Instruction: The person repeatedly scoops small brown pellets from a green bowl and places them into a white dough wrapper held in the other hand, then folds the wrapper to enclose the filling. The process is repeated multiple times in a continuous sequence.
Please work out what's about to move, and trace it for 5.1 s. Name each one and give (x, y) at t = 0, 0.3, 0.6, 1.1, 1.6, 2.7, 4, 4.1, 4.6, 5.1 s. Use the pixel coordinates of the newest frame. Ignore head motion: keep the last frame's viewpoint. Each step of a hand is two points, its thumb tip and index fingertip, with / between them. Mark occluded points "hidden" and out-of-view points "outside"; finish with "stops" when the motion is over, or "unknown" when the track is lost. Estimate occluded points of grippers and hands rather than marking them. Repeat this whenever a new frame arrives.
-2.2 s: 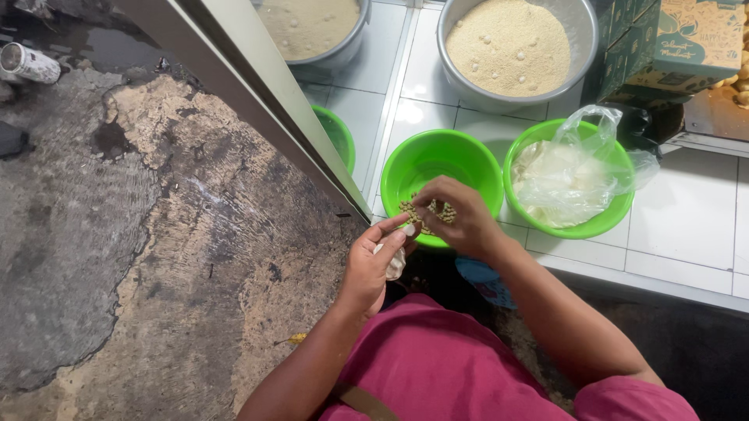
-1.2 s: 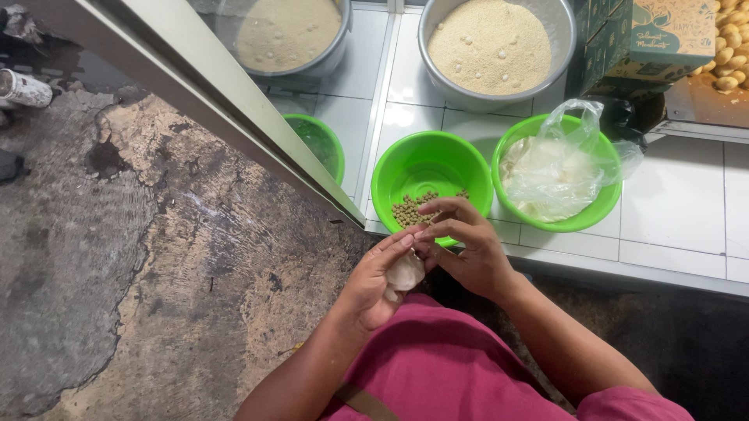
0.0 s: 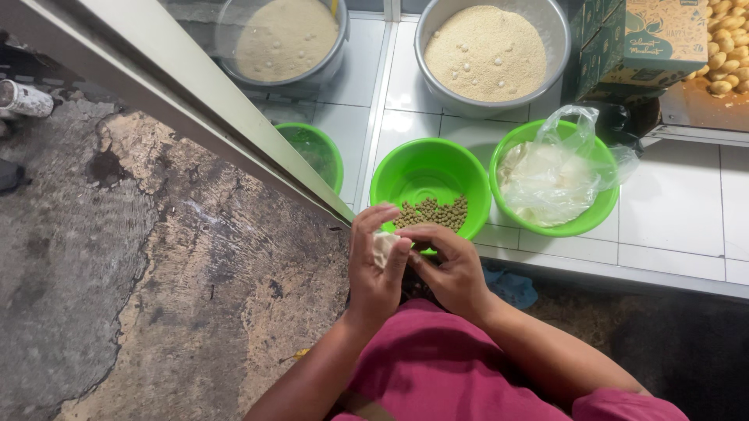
white dough lump: (384, 248) (384, 260) (388, 252) (392, 272) (380, 265) (394, 274) (408, 282) (409, 282) (393, 241) (395, 267)
left hand: (398, 241)/(396, 221) (379, 232)/(403, 230) (403, 238)/(407, 232) (401, 241)/(404, 238) (397, 244)/(402, 228) (402, 247)/(409, 236) (415, 251)/(435, 243) (416, 249)/(436, 240) (405, 235)/(402, 213) (406, 239)/(410, 234)
right hand: (408, 255)/(401, 239) (417, 243)/(409, 231) (416, 249)/(412, 235) (431, 238)/(419, 228) (441, 190)/(436, 181) (416, 250)/(413, 238) (488, 188)/(498, 170) (508, 177)/(526, 147) (414, 249)/(410, 235) (416, 251)/(413, 235)

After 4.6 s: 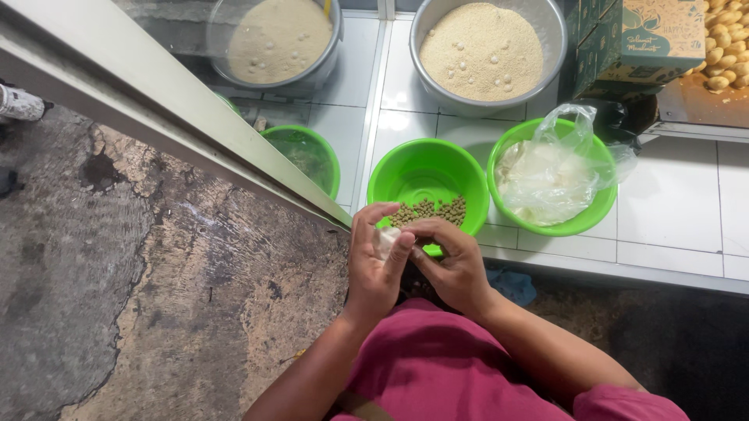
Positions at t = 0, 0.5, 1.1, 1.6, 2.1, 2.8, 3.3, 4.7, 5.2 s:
white dough lump: (387, 242) (391, 268) (386, 273) (371, 285) (363, 289) (394, 294) (402, 291) (386, 248) (378, 258)
left hand: (400, 236)/(396, 213) (401, 239)/(405, 234) (393, 246)/(401, 235) (382, 262)/(390, 245) (372, 262)/(378, 246) (396, 258)/(403, 250) (403, 255)/(419, 244) (371, 228)/(397, 224) (398, 247)/(395, 239)
right hand: (409, 250)/(405, 236) (412, 252)/(408, 236) (424, 244)/(415, 232) (429, 190)/(424, 185) (418, 203)/(413, 194) (414, 267)/(411, 254) (419, 268)/(417, 255) (416, 246)/(404, 233) (410, 256)/(402, 244)

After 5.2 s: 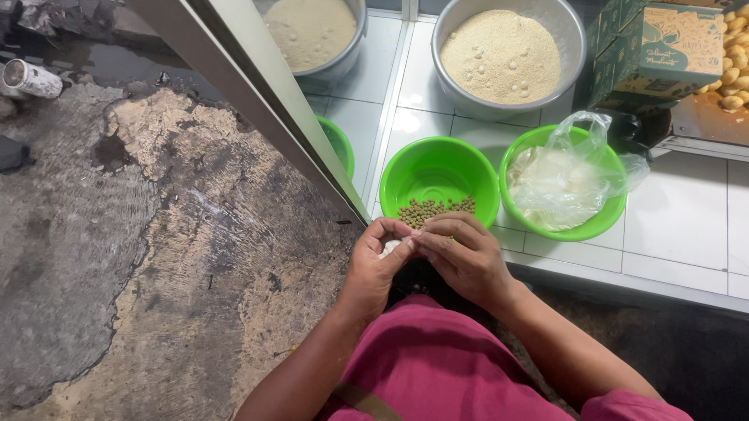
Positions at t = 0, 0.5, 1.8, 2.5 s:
white dough lump: (391, 248) (391, 255) (396, 268) (415, 274)
left hand: (412, 239)/(409, 231) (412, 244)/(421, 231) (404, 243)/(410, 231) (422, 242)/(429, 240)
right hand: (424, 247)/(418, 234) (431, 245)/(428, 234) (417, 252)/(414, 240) (434, 257)/(441, 238)

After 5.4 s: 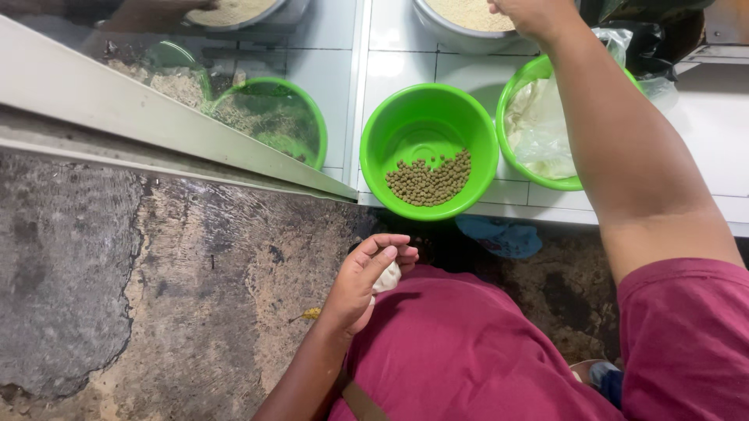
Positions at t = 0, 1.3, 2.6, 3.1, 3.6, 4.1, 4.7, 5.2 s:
white dough lump: (386, 276) (383, 218) (380, 246) (364, 250) (393, 256) (404, 266) (402, 266) (406, 257)
left hand: (391, 249)/(404, 241) (402, 206)/(404, 192) (390, 221)/(399, 206) (391, 241)/(393, 222) (398, 224)/(404, 205) (407, 227)/(418, 222) (410, 236)/(420, 212) (432, 246)/(442, 212)
right hand: (492, 5)/(492, 8) (416, 230)/(411, 214) (444, 172)/(435, 158) (432, 150)/(427, 145) (416, 242)/(406, 233) (425, 247)/(423, 231) (430, 248)/(421, 234) (486, 156)/(490, 109)

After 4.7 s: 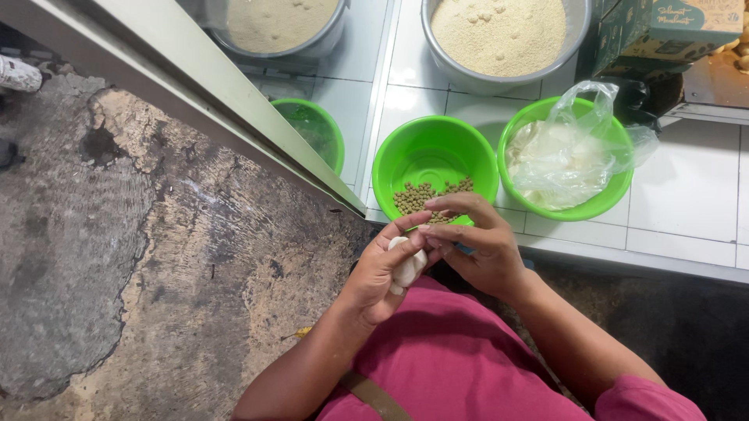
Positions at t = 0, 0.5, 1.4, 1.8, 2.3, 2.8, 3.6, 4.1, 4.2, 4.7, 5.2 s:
white dough lump: (406, 264) (411, 255) (405, 249) (398, 248) (390, 247) (375, 245) (393, 249) (403, 255) (403, 253) (397, 248) (407, 260)
left hand: (416, 236)/(426, 217) (435, 245)/(446, 216) (406, 224)/(420, 217) (408, 229)/(414, 225) (402, 225)/(412, 212) (400, 237)/(403, 220) (401, 221)/(408, 208) (407, 221)/(416, 215) (408, 224)/(413, 217) (396, 215)/(403, 207) (412, 229)/(422, 213)
right hand: (434, 246)/(428, 230) (487, 166)/(493, 128) (423, 234)/(418, 220) (434, 230)/(430, 214) (447, 194)/(437, 179) (439, 175)/(438, 172) (413, 231)/(407, 219) (423, 240)/(417, 216) (426, 237)/(420, 219) (418, 243)/(412, 234) (426, 242)/(427, 220)

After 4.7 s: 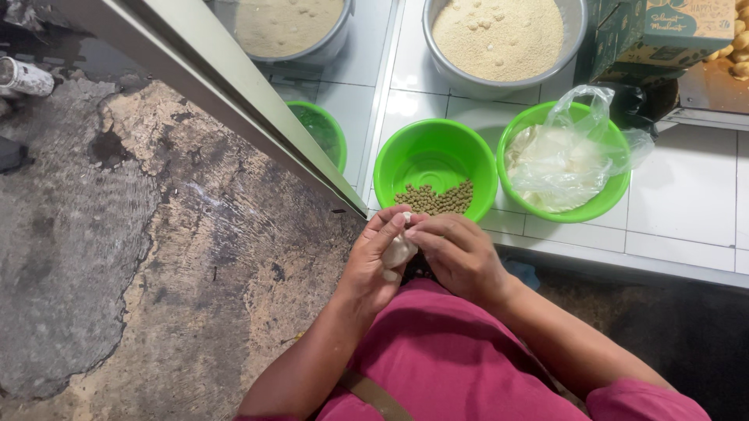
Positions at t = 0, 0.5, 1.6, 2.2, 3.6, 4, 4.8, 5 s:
white dough lump: (398, 250) (407, 262) (403, 233) (388, 237) (376, 255) (389, 242) (429, 265) (429, 264)
left hand: (397, 217)/(404, 209) (413, 231)/(423, 216) (387, 209)/(407, 208) (408, 230)/(409, 220) (378, 230)/(383, 209) (401, 227)/(405, 214) (435, 229)/(451, 216) (439, 230)/(451, 210)
right hand: (419, 245)/(413, 235) (427, 243)/(427, 221) (424, 236)/(415, 220) (422, 233)/(419, 220) (413, 193)/(408, 183) (421, 237)/(417, 223) (454, 244)/(456, 228) (458, 242)/(452, 225)

